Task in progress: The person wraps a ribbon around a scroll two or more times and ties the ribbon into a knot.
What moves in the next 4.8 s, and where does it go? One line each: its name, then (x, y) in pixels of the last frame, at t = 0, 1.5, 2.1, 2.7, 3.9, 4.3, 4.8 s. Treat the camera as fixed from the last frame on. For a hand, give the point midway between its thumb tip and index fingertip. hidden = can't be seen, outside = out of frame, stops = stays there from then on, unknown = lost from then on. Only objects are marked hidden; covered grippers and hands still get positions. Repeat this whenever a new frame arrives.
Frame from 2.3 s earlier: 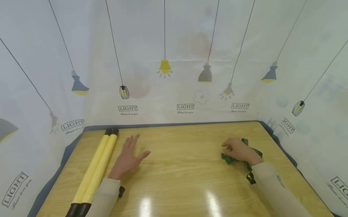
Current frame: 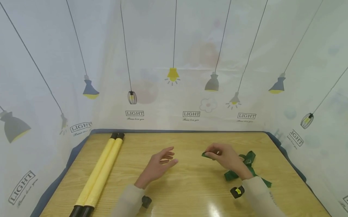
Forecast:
green ribbon: (246, 164) (233, 164) (226, 163) (210, 160) (209, 154) (209, 155) (209, 157)
left hand: (176, 151) (185, 158) (176, 153) (164, 147) (145, 146) (137, 147) (132, 153)
right hand: (204, 152) (187, 159) (193, 160) (201, 157) (220, 154) (223, 154) (224, 156)

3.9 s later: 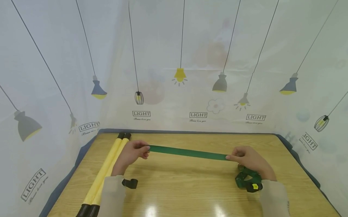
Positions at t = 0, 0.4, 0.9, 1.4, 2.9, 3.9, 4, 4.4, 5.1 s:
green ribbon: (217, 157) (217, 157) (217, 160) (217, 165) stops
yellow scroll with dark end caps: (109, 169) (109, 169) (109, 169) (109, 169) (109, 170) (111, 171) (111, 171) (111, 169) (130, 167)
left hand: (151, 146) (143, 147) (138, 153) (139, 159) (126, 147) (122, 156) (121, 156) (121, 155) (139, 151)

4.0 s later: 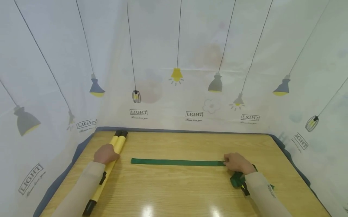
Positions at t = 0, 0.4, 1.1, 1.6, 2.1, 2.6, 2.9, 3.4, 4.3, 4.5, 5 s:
yellow scroll with dark end caps: (108, 168) (108, 166) (126, 164) (151, 162) (174, 164) (183, 166) stops
left hand: (118, 154) (118, 152) (136, 149) (158, 147) (177, 147) (186, 149) (186, 147) (186, 148) (171, 146) (165, 147) (151, 155)

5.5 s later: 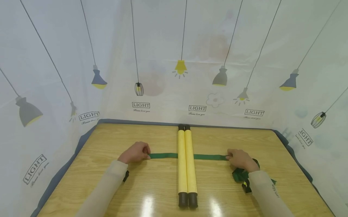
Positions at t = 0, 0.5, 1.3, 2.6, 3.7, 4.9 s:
green ribbon: (212, 157) (211, 157) (210, 157) (205, 158) (199, 158) (196, 158)
left hand: (152, 153) (150, 153) (145, 150) (126, 146) (110, 145) (87, 149)
right hand: (227, 156) (226, 156) (234, 156) (251, 156) (243, 153) (276, 152)

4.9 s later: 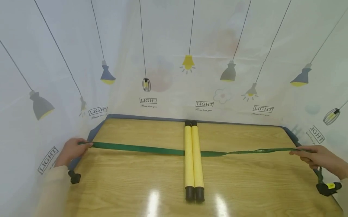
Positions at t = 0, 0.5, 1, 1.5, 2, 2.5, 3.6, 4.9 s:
green ribbon: (202, 154) (183, 153) (183, 152) (183, 152) (184, 152) (183, 152) (184, 152) (191, 136)
left hand: (96, 144) (88, 144) (100, 138) (138, 145) (156, 152) (157, 151) (163, 137) (191, 131)

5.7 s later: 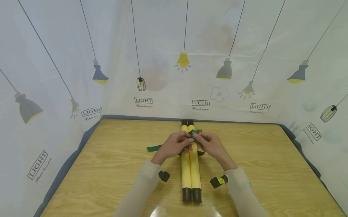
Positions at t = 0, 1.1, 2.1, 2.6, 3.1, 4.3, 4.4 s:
green ribbon: (192, 137) (191, 142) (190, 140) (191, 140) (191, 139) (190, 147) (190, 148)
left hand: (193, 139) (187, 138) (185, 136) (181, 135) (175, 136) (149, 141) (147, 141)
right hand: (195, 138) (195, 135) (195, 137) (202, 131) (207, 133) (238, 139) (239, 139)

